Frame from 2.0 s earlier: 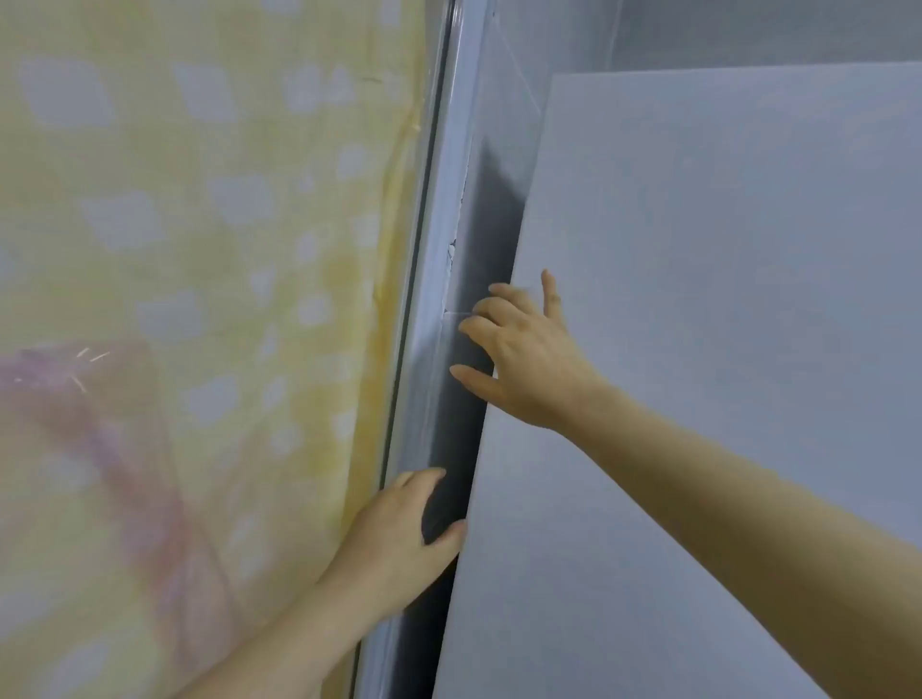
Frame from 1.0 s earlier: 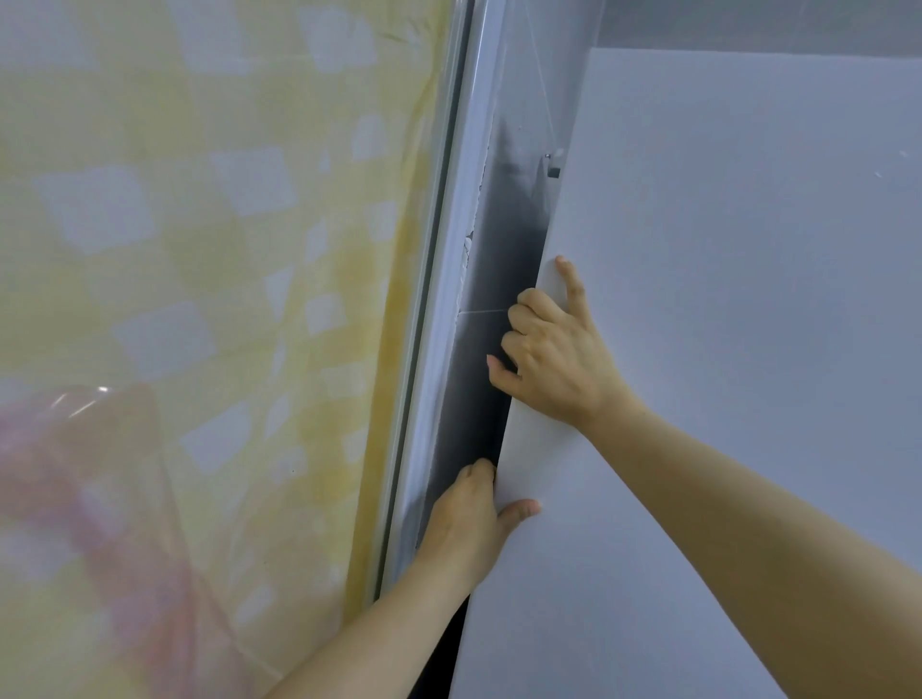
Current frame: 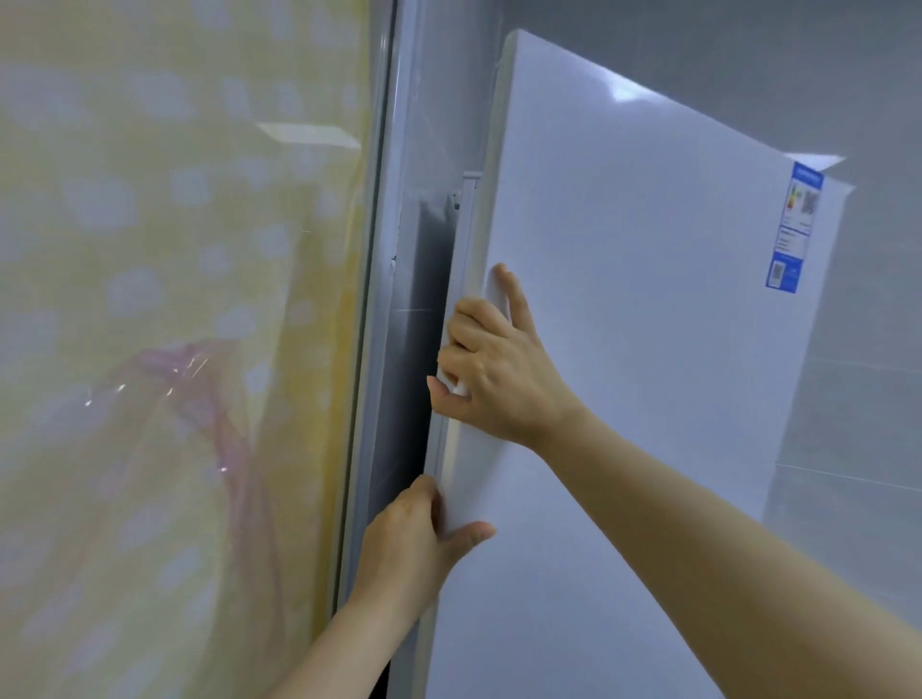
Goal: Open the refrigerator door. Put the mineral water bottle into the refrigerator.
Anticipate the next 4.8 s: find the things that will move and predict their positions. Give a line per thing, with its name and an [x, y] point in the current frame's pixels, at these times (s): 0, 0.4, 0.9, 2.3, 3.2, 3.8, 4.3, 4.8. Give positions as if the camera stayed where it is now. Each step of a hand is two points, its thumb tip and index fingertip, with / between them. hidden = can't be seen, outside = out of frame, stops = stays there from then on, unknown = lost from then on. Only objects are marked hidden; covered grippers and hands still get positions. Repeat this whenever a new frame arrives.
white refrigerator door: [641, 404] [814, 504] outside outside outside outside hidden hidden
left hand: [495, 513]/[440, 518] [666, 665]/[596, 683] outside outside outside unknown
right hand: [440, 358]/[467, 365] [610, 415]/[631, 445] outside outside outside unknown

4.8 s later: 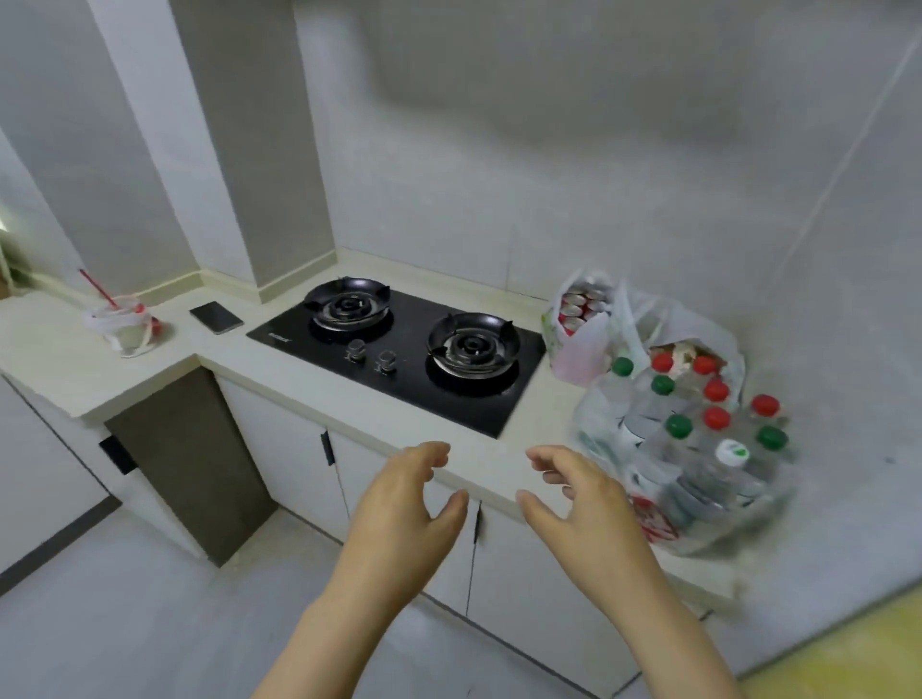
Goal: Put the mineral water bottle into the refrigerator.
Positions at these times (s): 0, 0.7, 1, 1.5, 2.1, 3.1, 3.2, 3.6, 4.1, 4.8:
white-capped Cestbon water bottle: [709, 487] [709, 487] [709, 487] [706, 484] [709, 485] [756, 353] [761, 315] [708, 213] [500, 141] [200, 90]
green-capped water bottle: [657, 461] [657, 461] [657, 461] [660, 459] [655, 469] [666, 363] [663, 334] [599, 249] [414, 186] [105, 167]
left hand: [464, 480]/[453, 432] [621, 426]/[625, 392] [642, 416]/[649, 387] [677, 424]/[681, 404] [688, 443]/[690, 428] [730, 276]/[706, 294] [721, 242]/[702, 260] [642, 136]/[636, 160] [425, 44]/[425, 73] outside/[65, 4]
right hand: [522, 492]/[522, 451] [681, 468]/[691, 440] [701, 467]/[722, 438] [708, 462]/[730, 444] [708, 449]/[717, 451] [802, 276]/[792, 283] [811, 235]/[802, 238] [739, 113]/[729, 131] [498, 12]/[496, 33] outside

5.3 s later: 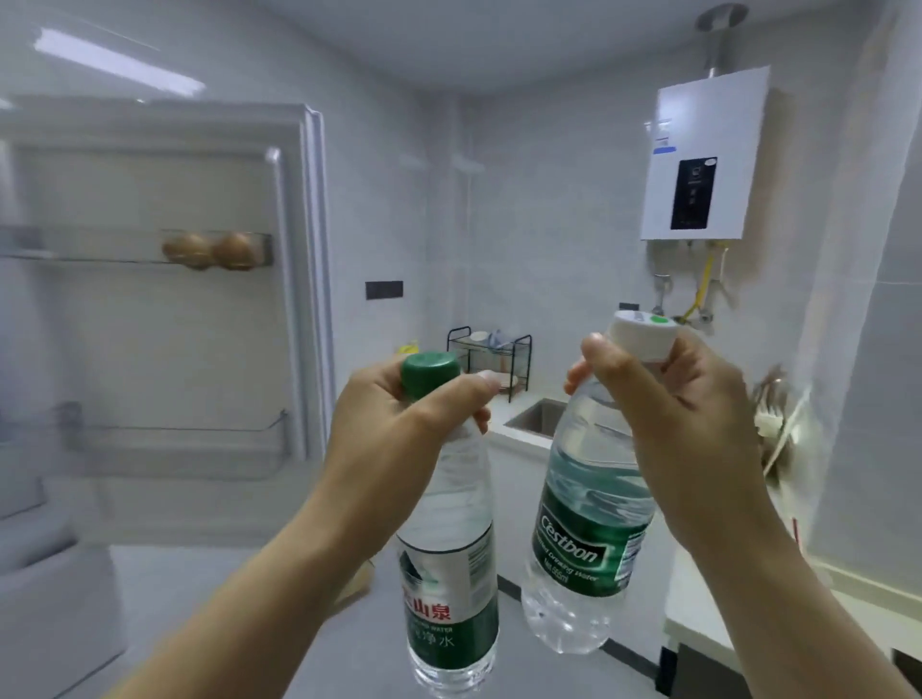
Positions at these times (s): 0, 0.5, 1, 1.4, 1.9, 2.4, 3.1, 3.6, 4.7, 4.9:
white-capped Cestbon water bottle: [595, 497] [175, 507] outside outside outside outside outside outside outside outside
green-capped water bottle: [448, 536] outside outside outside outside outside outside outside outside outside
left hand: [499, 375]/[489, 404] outside/[12, 443] outside outside outside outside outside outside outside outside
right hand: [595, 340]/[587, 351] [133, 339]/[164, 348] outside outside outside outside outside outside outside outside

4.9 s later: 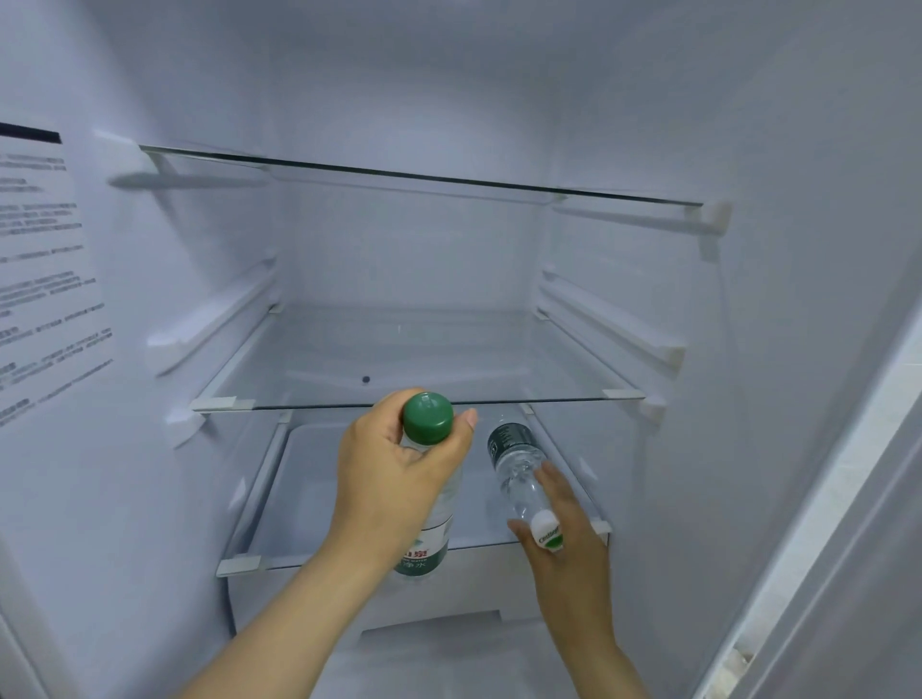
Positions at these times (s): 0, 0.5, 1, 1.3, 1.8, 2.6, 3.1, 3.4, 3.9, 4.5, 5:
white-capped Cestbon water bottle: [523, 476] [535, 450] [530, 421] stops
green-capped water bottle: [428, 509] [430, 506] [431, 504] [428, 515] [416, 484] [510, 483] [512, 480] [502, 463] [489, 425] [490, 422] [487, 430]
left hand: [472, 410]/[445, 433] [477, 406]/[447, 433] [481, 408]/[455, 429] [512, 464]/[457, 438] [469, 517]/[430, 442] [496, 545]/[491, 482] [480, 495]/[470, 426] [470, 482]/[460, 439] [466, 482]/[455, 445] [458, 477]/[449, 448] [511, 557]/[515, 527]
right hand: [507, 522]/[535, 463] [539, 484]/[568, 451] [537, 453]/[565, 425] [547, 475]/[563, 453] [517, 392]/[508, 379] [579, 430]/[583, 415] [569, 510]/[577, 500] [542, 515]/[555, 510] [508, 462]/[523, 465] [505, 459]/[534, 451] [594, 596]/[601, 549]

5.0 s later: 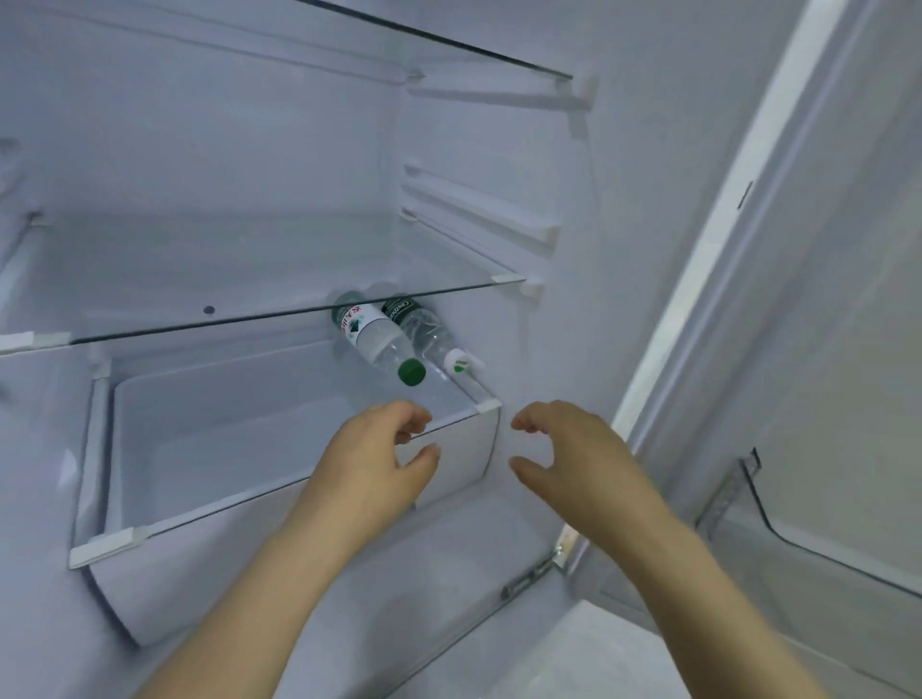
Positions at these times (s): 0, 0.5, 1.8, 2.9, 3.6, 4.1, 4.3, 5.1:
left hand: [433, 442]/[431, 416] [772, 460]/[780, 399] unknown
right hand: [510, 451]/[508, 414] [880, 492]/[857, 430] unknown

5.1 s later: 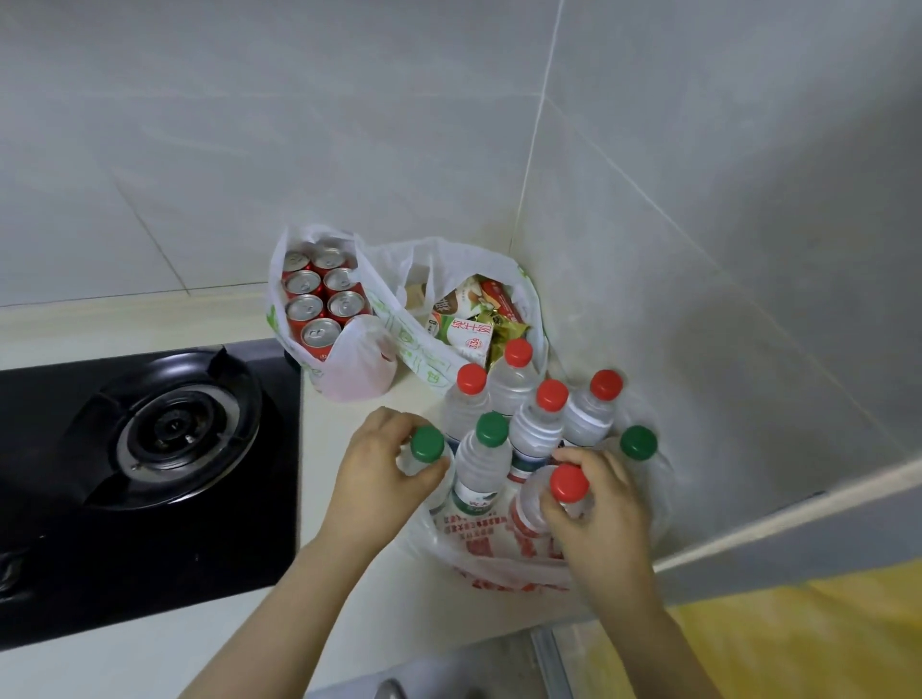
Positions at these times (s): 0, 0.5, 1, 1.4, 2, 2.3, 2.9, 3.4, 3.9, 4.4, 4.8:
green-capped water bottle: [425, 476] [430, 504] [437, 507] [458, 492] [214, 597] outside hidden hidden hidden hidden hidden
red-capped water bottle: [545, 509] [535, 537] [553, 521] [602, 487] [399, 541] outside hidden hidden hidden hidden hidden
left hand: [446, 464]/[434, 440] [459, 479]/[455, 467] [475, 451]/[463, 463] [499, 409]/[482, 434] [165, 485]/[146, 549] outside unknown
right hand: [542, 494]/[550, 455] [510, 508]/[516, 500] [542, 468]/[548, 486] [604, 405]/[612, 446] [333, 421]/[382, 481] outside unknown

